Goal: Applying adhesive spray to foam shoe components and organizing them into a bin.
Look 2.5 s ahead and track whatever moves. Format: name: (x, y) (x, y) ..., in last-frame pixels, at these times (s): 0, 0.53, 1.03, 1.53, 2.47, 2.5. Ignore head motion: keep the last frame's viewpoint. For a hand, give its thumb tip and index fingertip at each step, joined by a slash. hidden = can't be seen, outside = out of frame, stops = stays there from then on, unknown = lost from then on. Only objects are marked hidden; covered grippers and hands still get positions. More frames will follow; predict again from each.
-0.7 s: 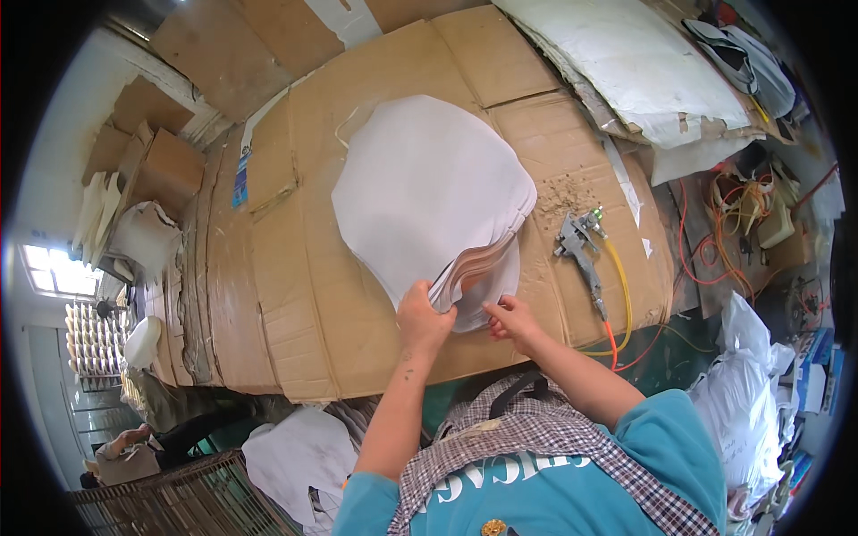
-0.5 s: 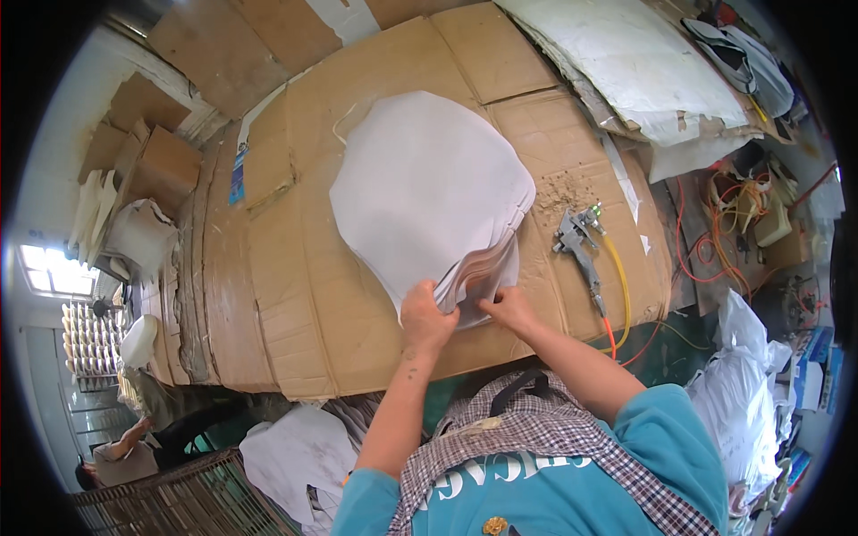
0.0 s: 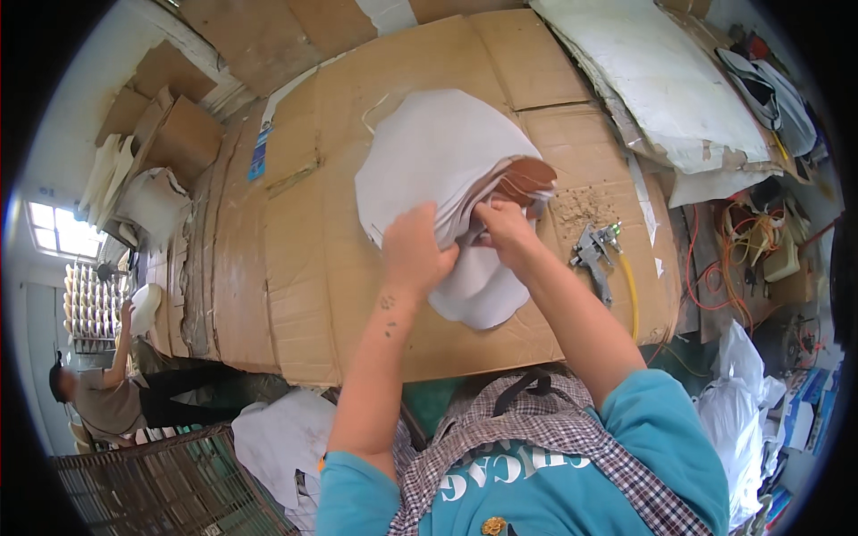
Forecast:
stack of light gray foam-backed fabric pieces: (449, 192) (461, 187) (472, 205) (466, 225) (465, 211) (465, 211)
left hand: (452, 243)/(436, 213) (449, 249)/(441, 216) (480, 296)/(486, 265) (420, 278)/(398, 277) (482, 275)/(459, 244) (483, 276)/(459, 244)
right hand: (473, 208)/(467, 213) (522, 226)/(517, 233) (532, 300)/(530, 301) (539, 305)/(538, 305) (593, 282)/(603, 249) (595, 283)/(604, 250)

